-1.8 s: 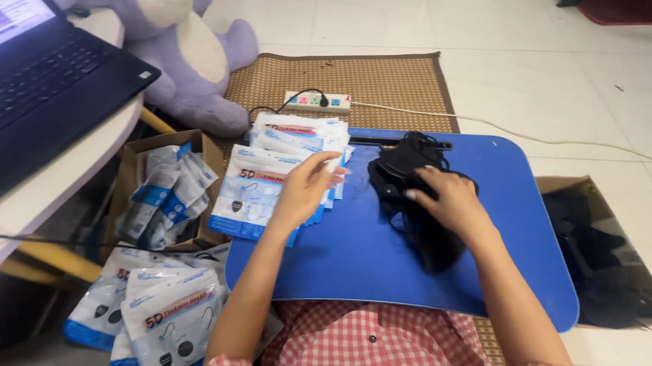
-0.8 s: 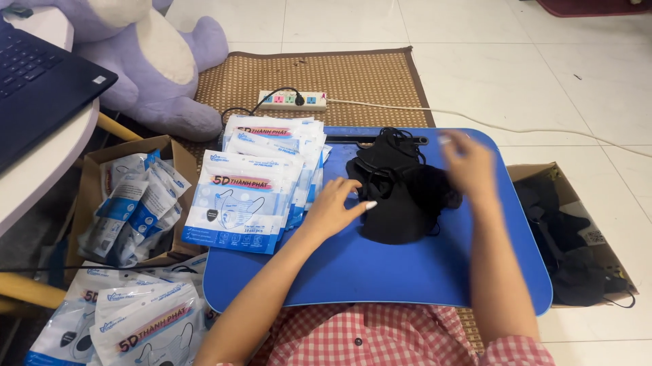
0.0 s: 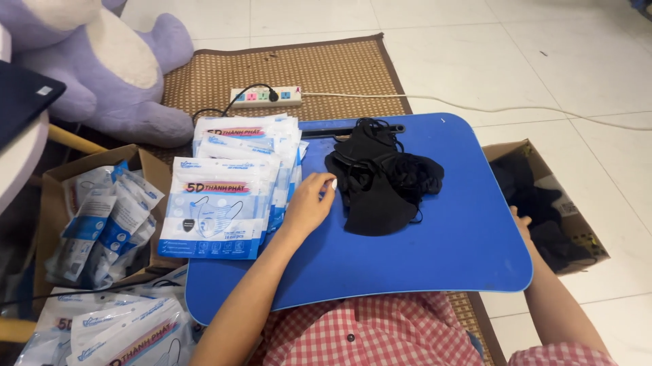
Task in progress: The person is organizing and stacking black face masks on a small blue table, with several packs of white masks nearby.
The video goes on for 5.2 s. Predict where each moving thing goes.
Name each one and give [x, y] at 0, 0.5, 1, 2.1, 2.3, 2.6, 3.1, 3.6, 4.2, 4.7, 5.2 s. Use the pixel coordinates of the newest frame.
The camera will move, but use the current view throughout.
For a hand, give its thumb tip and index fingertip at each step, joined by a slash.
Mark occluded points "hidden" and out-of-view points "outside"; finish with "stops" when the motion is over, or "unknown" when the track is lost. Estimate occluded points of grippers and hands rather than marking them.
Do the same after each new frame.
stack of black face masks: hidden hidden hidden hidden hidden hidden [325, 185] [325, 178] [341, 177] [329, 165] [313, 159]
bundle of black face masks: hidden hidden [518, 186] [427, 185] [423, 181] [425, 174] [451, 179] stops
black face mask: hidden hidden hidden hidden hidden hidden hidden hidden hidden [352, 142] [397, 114]
left hand: [331, 185]/[335, 178] [329, 184]/[333, 181] [330, 185]/[334, 180] [326, 181]/[330, 177] [318, 177]/[323, 170] [329, 192]/[324, 191] [301, 165]/[300, 165] [305, 164]/[307, 157] [327, 186]/[331, 196] [308, 166]/[320, 169] [299, 163]/[303, 157]
right hand: [511, 245]/[528, 220] [487, 223]/[488, 199] [521, 212]/[506, 188] [379, 204]/[374, 160] [406, 160]/[409, 137] [398, 151]/[414, 142] [335, 192]/[337, 145] [355, 155]/[361, 121] [353, 163]/[354, 160] [372, 142]/[371, 135] [393, 132]/[390, 113]

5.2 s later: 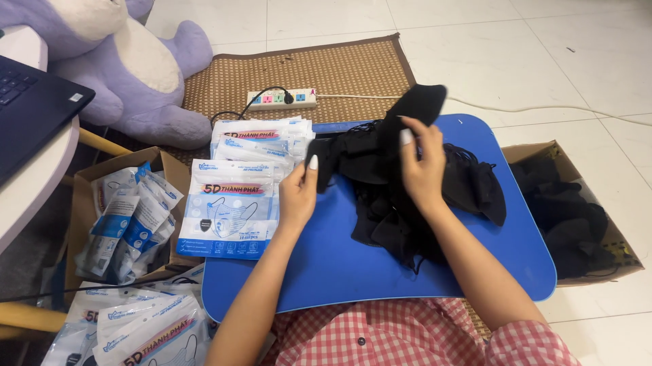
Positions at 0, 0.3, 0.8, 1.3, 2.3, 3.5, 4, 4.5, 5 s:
stack of black face masks: [326, 163] [340, 176] [309, 162] [312, 163] [322, 156] [322, 165] [298, 159] [299, 161] [319, 167]
black face mask: [412, 117] [367, 121] [383, 122] [405, 124] [360, 145] hidden hidden hidden hidden
black face mask: hidden hidden hidden hidden hidden hidden [366, 161] [378, 132] [337, 159]
left hand: [312, 167]/[316, 160] [323, 174]/[333, 181] [289, 166]/[298, 162] [292, 164]/[300, 160] [307, 163]/[314, 144] [315, 167]/[316, 155] [288, 158]/[291, 155] [290, 157]/[292, 155] [312, 163]/[322, 161]
right hand: [407, 136]/[404, 116] [359, 167]/[369, 134] [392, 156]/[399, 108] [410, 130]/[404, 149] [363, 157]/[341, 165] [343, 184]/[347, 185] [369, 179]/[375, 155] [402, 130]/[396, 143] [356, 184]/[333, 168]

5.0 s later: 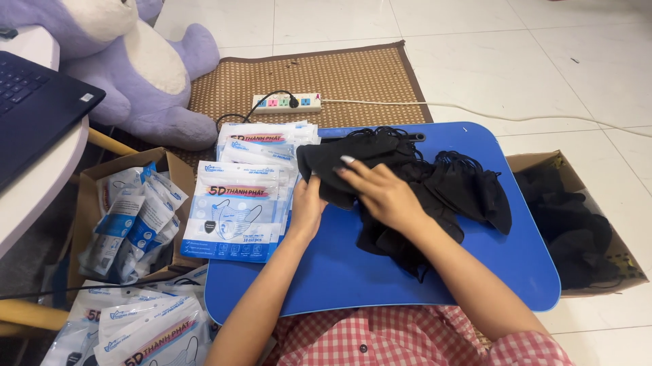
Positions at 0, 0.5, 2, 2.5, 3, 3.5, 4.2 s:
stack of black face masks: [326, 171] [313, 166] [308, 167] [329, 175] [338, 175] [343, 180] [298, 164]
black face mask: hidden [372, 154] [397, 150] [369, 171] [355, 174] hidden hidden
left hand: [320, 166]/[329, 164] [309, 161]/[306, 162] [305, 158]/[305, 156] [325, 173]/[341, 179] [337, 174]/[341, 169] [341, 174]/[336, 161] [298, 153]/[283, 158]
right hand: [363, 189]/[341, 171] [365, 164]/[361, 142] [424, 132]/[414, 137] [390, 151]/[388, 146] [373, 164]/[389, 151] [375, 166]/[362, 148] [367, 186]/[361, 174]

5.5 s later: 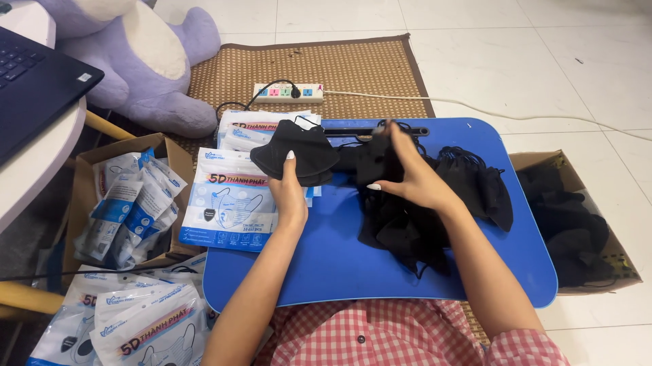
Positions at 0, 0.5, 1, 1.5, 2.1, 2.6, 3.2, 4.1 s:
stack of black face masks: [295, 154] [314, 156] [334, 171] [339, 170] [341, 170] [347, 179] [349, 185] [291, 160]
black face mask: [377, 158] [416, 133] [356, 158] [388, 158] [360, 166] hidden hidden hidden
left hand: [295, 143]/[282, 150] [315, 148]/[301, 150] [333, 170]/[339, 161] [335, 163]/[340, 160] [346, 162]/[347, 159] [353, 206]/[350, 170] [343, 200]/[350, 175] [295, 160]/[283, 163]
right hand: [375, 186]/[394, 120] [418, 129]/[409, 126] [351, 177]/[365, 148] [390, 146]/[382, 152] [357, 158]/[362, 139] [335, 201]/[337, 161] [342, 199]/[345, 152] [353, 175]/[352, 155]

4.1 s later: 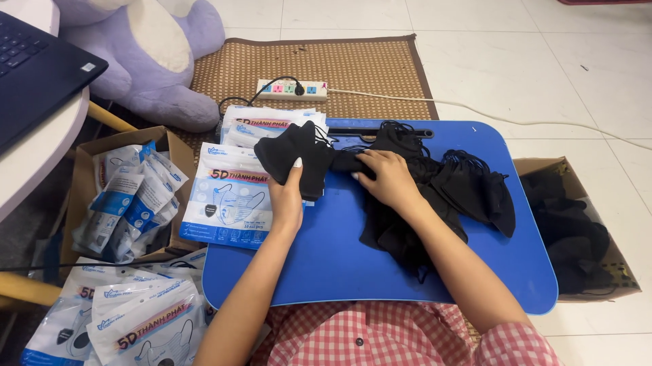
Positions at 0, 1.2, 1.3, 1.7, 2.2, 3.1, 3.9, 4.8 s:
stack of black face masks: [296, 159] [326, 170] [326, 170] [316, 165] [317, 164] [330, 169] [283, 150] [306, 155]
black face mask: hidden hidden hidden [380, 152] [387, 149] [342, 158] hidden hidden
left hand: [301, 159]/[288, 161] [333, 158]/[325, 162] [341, 160]/[330, 161] [315, 158]/[303, 168] [316, 158]/[303, 166] [333, 173]/[337, 165] [274, 154]/[274, 150] [302, 157]/[298, 156]
right hand: [357, 176]/[357, 156] [342, 176]/[359, 151] [339, 186]/[353, 146] [383, 160]/[393, 140] [381, 162]/[384, 150] [340, 177]/[341, 162] [379, 160]/[375, 147] [393, 158]/[391, 148]

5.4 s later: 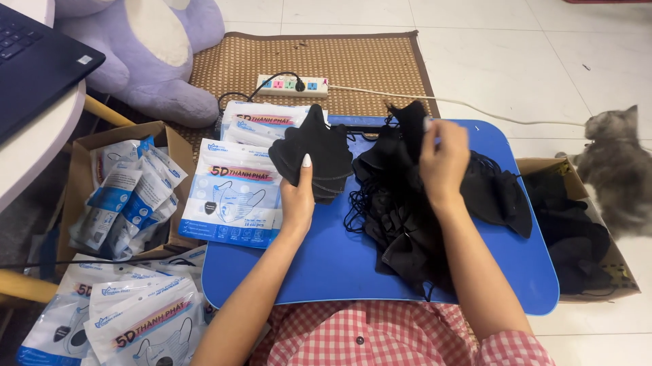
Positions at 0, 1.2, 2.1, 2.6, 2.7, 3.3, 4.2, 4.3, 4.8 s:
stack of black face masks: [312, 156] [341, 163] [311, 157] [317, 161] stops
black face mask: [410, 130] [351, 158] hidden hidden hidden hidden hidden hidden hidden
black face mask: hidden hidden [385, 150] [387, 149] [387, 150] [391, 151] [343, 155] hidden hidden
left hand: [307, 159]/[305, 156] [340, 173]/[337, 153] [313, 158]/[307, 155] [321, 158]/[316, 156] [321, 157]/[316, 156] [322, 159]/[317, 156] [327, 154]/[321, 156] [322, 158]/[312, 156] [321, 160]/[316, 154]
right hand: [434, 126]/[429, 129] [368, 158]/[394, 123] [390, 173]/[397, 152] [400, 164]/[399, 151] [396, 163]/[399, 150] [397, 174]/[404, 151] [333, 194]/[334, 171] [355, 174]/[347, 160] [404, 176]/[405, 157]

